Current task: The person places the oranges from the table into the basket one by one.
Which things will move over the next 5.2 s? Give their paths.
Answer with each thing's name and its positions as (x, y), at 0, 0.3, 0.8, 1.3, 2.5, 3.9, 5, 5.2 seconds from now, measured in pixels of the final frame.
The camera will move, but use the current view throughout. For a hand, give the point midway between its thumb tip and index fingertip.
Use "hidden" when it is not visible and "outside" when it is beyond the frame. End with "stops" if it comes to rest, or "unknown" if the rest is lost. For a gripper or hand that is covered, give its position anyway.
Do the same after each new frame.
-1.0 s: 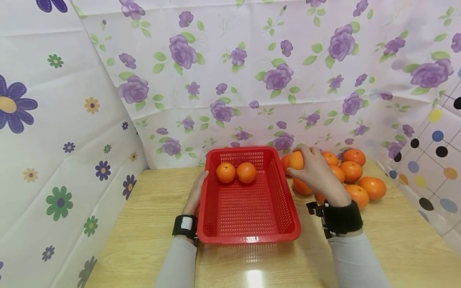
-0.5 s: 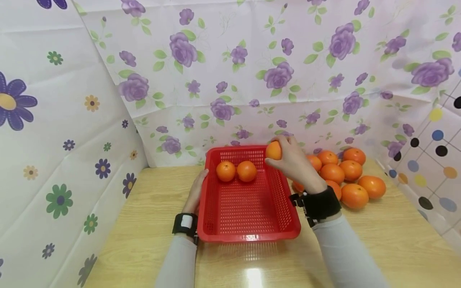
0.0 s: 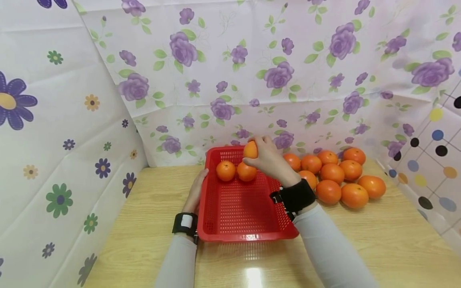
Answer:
light orange fruit: (251, 150) (245, 152) (233, 160) (225, 168) (222, 186) (222, 189) stops
right hand: (244, 151) (238, 152) (226, 160) (218, 167) (215, 185) (214, 183) (220, 160) (222, 158)

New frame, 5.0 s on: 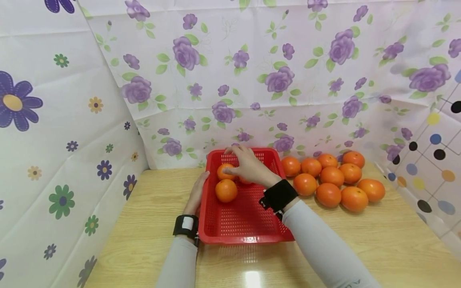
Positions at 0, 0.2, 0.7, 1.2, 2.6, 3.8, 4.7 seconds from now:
right hand: (221, 162) (223, 161) (228, 156) (252, 146) (301, 154) (292, 172) (291, 180)

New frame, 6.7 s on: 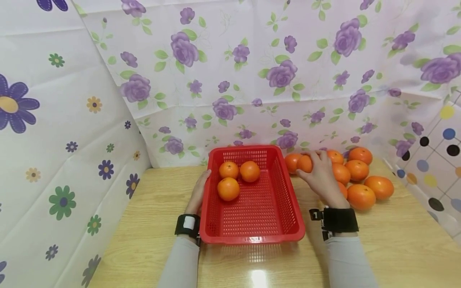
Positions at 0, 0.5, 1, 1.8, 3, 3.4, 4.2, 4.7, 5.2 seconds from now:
large orange fruit: (306, 164) (306, 162) (304, 160) (278, 158) (247, 174) (244, 182) (242, 190) stops
right hand: (296, 162) (296, 159) (294, 157) (267, 155) (242, 172) (241, 177) (239, 184) stops

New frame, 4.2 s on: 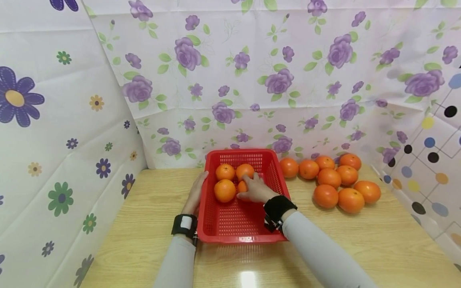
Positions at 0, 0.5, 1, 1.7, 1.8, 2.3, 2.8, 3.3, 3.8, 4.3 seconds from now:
large orange fruit: (244, 188) (243, 189) (245, 189) (245, 212) stops
right hand: (236, 186) (236, 185) (236, 186) (236, 181) (236, 181) (237, 176) (246, 163) (261, 154) (281, 151) (297, 155)

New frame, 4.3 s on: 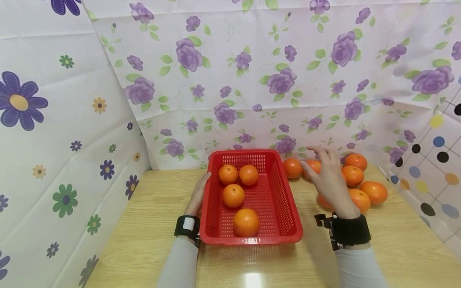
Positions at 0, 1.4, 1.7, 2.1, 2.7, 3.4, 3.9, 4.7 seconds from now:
dark orange fruit: (326, 200) (326, 200) (326, 200) (327, 196) (322, 195) (321, 195) (319, 186) (313, 169)
right hand: (300, 155) (320, 179) (319, 184) (317, 187) (322, 173) (315, 184) unknown

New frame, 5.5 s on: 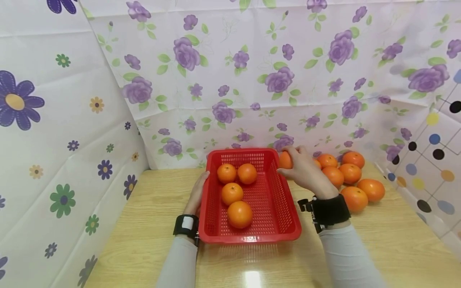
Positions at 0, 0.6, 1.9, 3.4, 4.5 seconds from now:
dark orange fruit: (285, 161) (269, 163) (253, 180) (251, 191) (254, 192)
right hand: (277, 159) (259, 162) (243, 181) (241, 185) (251, 159)

